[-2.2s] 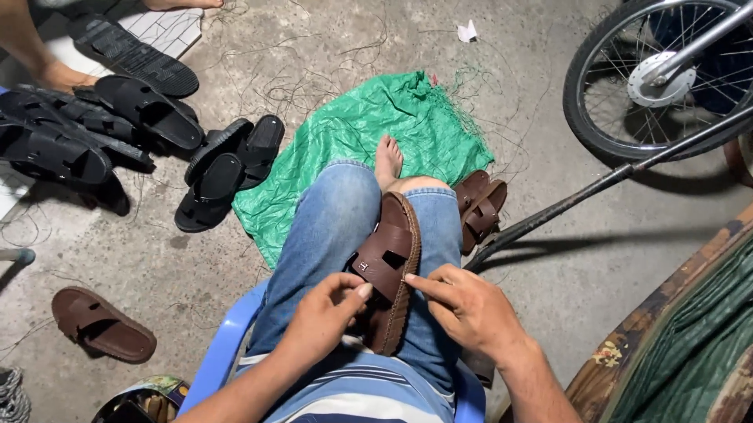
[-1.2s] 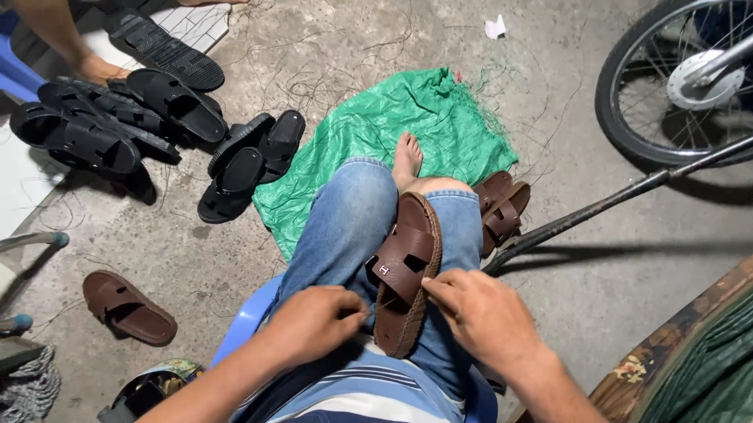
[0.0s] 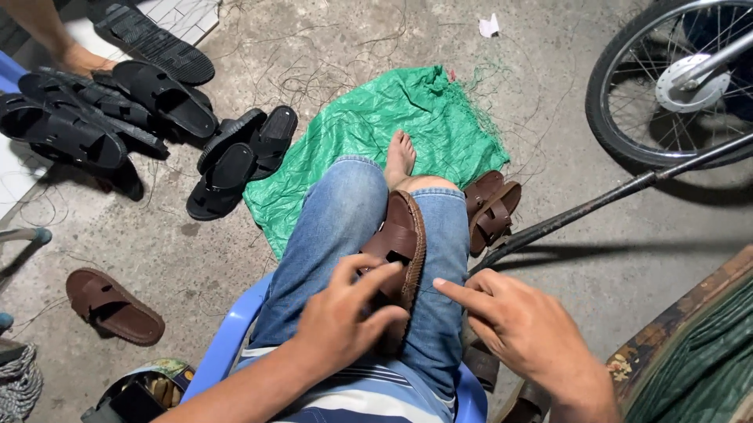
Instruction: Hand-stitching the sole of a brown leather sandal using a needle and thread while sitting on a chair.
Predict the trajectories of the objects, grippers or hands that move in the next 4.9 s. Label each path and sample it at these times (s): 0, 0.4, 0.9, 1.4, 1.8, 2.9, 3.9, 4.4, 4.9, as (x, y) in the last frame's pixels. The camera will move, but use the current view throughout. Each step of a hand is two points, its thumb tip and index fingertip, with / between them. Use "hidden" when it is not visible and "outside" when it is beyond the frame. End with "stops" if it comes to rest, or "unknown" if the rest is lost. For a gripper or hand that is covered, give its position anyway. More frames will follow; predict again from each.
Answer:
stitching awl with brass collar: (466, 308) (445, 306) (451, 300) (456, 295) (451, 297) (541, 307) hidden hidden hidden
left hand: (403, 316)/(395, 272) (399, 291)/(404, 288) (391, 319)/(393, 312) (362, 323)/(372, 308) (342, 339)/(363, 366) (260, 296)/(253, 283) (399, 299)/(396, 304) (406, 303)/(406, 307) (344, 328)/(347, 327)
right hand: (472, 324)/(437, 284) (424, 303)/(419, 288) (532, 281)/(526, 292) (439, 294)/(437, 282) (432, 292)/(429, 279) (537, 317)/(532, 288) (443, 300)/(419, 279) (432, 294)/(417, 278) (423, 293)/(418, 276)

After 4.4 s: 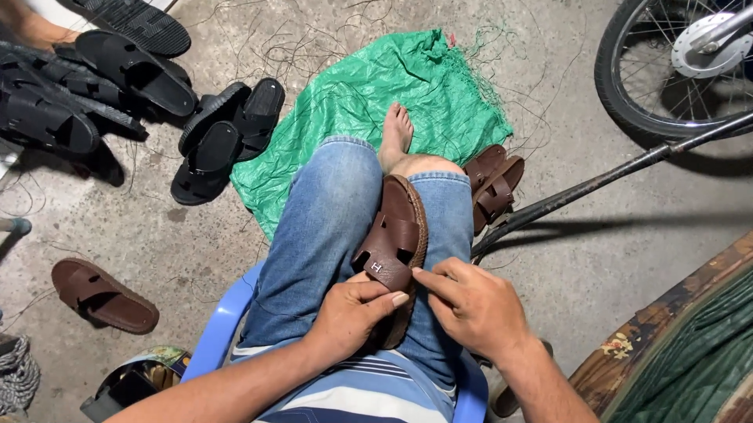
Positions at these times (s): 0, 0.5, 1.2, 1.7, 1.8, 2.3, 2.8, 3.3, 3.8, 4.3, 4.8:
stitching awl with brass collar: hidden hidden hidden hidden hidden (446, 316) (450, 312) (453, 309) (454, 295) (453, 301) (447, 304)
left hand: (404, 299)/(405, 302) (338, 327)/(342, 325) (380, 286)/(358, 280) (374, 292)/(359, 290) (366, 293)/(353, 290) (408, 303)/(407, 299) (398, 318)/(398, 313) (346, 333)/(351, 330) outside (366, 315)/(372, 302) (360, 311)/(370, 294)
right hand: (433, 289)/(416, 272) (423, 290)/(417, 270) (420, 284)/(413, 272) (487, 304)/(440, 272) (506, 310)/(454, 271) (422, 322)/(419, 278) (537, 291)/(536, 306) (437, 297)/(437, 278) (431, 284)/(429, 279) (428, 292)/(426, 282) (419, 293)/(419, 284)

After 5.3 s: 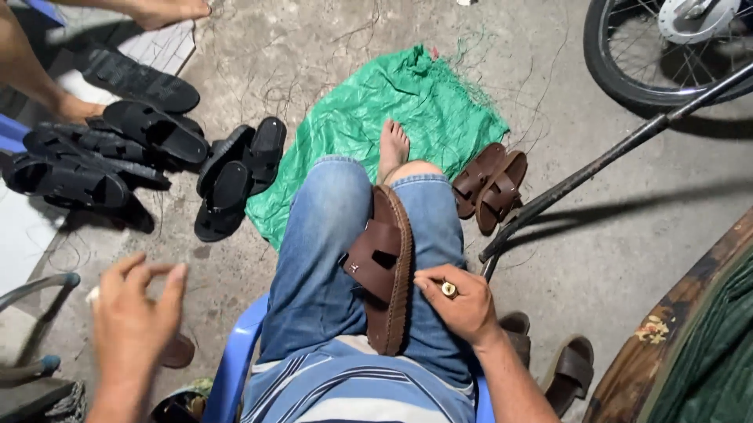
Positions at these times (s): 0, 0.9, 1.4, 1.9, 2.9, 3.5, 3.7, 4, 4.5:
brown leather sandal: (380, 267) (392, 248) (376, 257) (373, 254) (367, 272) (378, 261) (382, 261) (384, 260) (388, 256)
stitching awl with brass collar: (448, 288) (447, 283) (417, 298) (416, 302) (472, 230) (433, 273) (436, 271) (440, 271) hidden
left hand: (191, 265)/(193, 269) (400, 272)/(392, 286) (374, 277)/(373, 272) (372, 265)/(367, 261) outside (382, 289)/(375, 259) (387, 288)/(380, 255) (392, 287)/(385, 254) (401, 280)/(400, 239)
right hand: (417, 282)/(418, 275) (422, 273)/(421, 270) (394, 288)/(396, 285) (396, 286)/(397, 287) (479, 246)/(461, 215) (432, 293)/(401, 269) (434, 293)/(405, 268) (439, 290)/(407, 265) (432, 283)/(410, 261)

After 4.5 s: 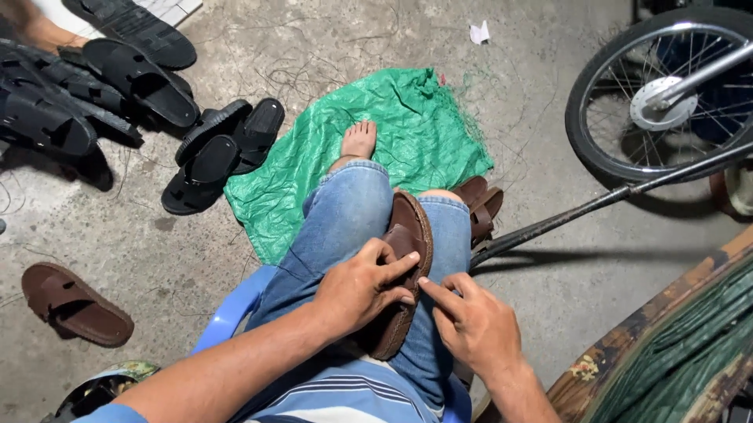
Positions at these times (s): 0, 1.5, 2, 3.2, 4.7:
left hand: (411, 296)/(417, 256) (396, 300)/(408, 292) (427, 299)/(432, 295) (400, 286)/(402, 275) (381, 321)/(386, 291)
right hand: (440, 303)/(423, 279) (439, 318)/(430, 290) (432, 310)/(428, 288) (426, 312)/(426, 288) (441, 309)/(433, 314)

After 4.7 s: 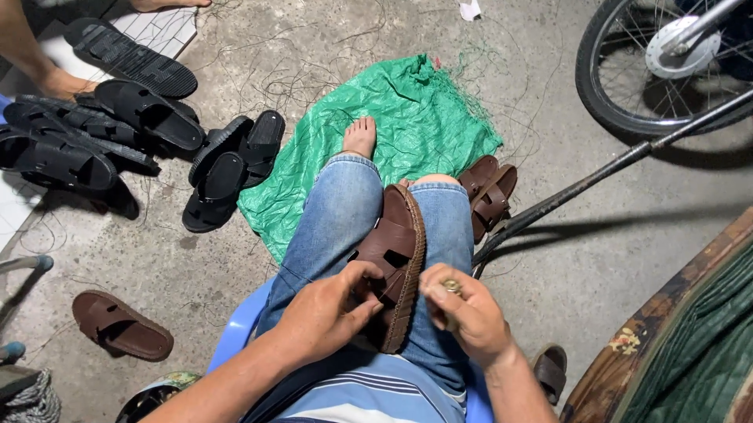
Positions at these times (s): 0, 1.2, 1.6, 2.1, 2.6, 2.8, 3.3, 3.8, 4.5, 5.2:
stitching awl with brass collar: (451, 288) (444, 302) (454, 303) (459, 314) (454, 292) (452, 285) hidden hidden hidden hidden
left hand: (377, 309)/(380, 279) (372, 312)/(366, 320) (390, 306)/(382, 262) (394, 307)/(402, 269) (178, 214)/(171, 195) (388, 293)/(381, 265) (403, 295)/(410, 284) (407, 292)/(408, 282) (382, 308)/(380, 298) (364, 307)/(374, 299)
right hand: (434, 291)/(427, 298) (424, 294)/(421, 284) (426, 294)/(422, 289) (426, 310)/(428, 312) (439, 303)/(425, 280) (443, 300)/(419, 279) (440, 306)/(423, 276) (425, 283)/(419, 273) (435, 296)/(426, 276) (435, 297)/(428, 277)

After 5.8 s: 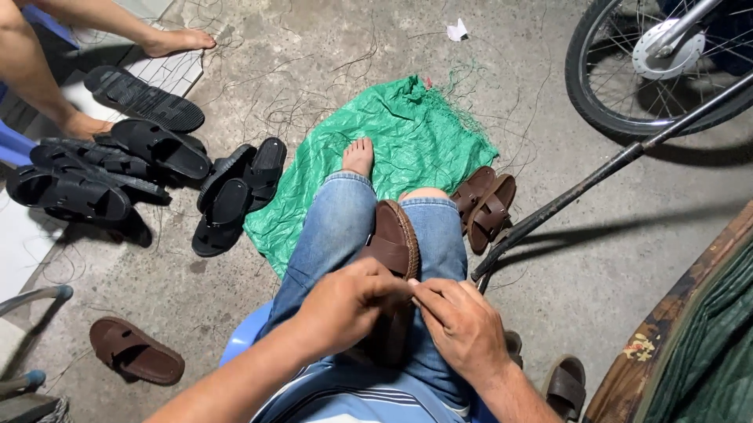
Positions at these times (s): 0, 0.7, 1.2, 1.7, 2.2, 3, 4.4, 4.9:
stitching awl with brass collar: hidden hidden (468, 327) (444, 311) (659, 286) (442, 303) hidden hidden
left hand: (384, 299)/(407, 286) (380, 300)/(390, 277) (376, 282)/(403, 267) (367, 316)/(378, 286) (359, 300)/(346, 312) (381, 294)/(386, 279) (399, 289)/(399, 281) (394, 296)/(395, 284)
right hand: (418, 297)/(411, 280) (416, 300)/(409, 281) (443, 329)/(442, 279) (416, 306)/(406, 303) (636, 251)/(665, 244) (414, 295)/(409, 285) (429, 301)/(413, 274) (409, 284)/(405, 273)

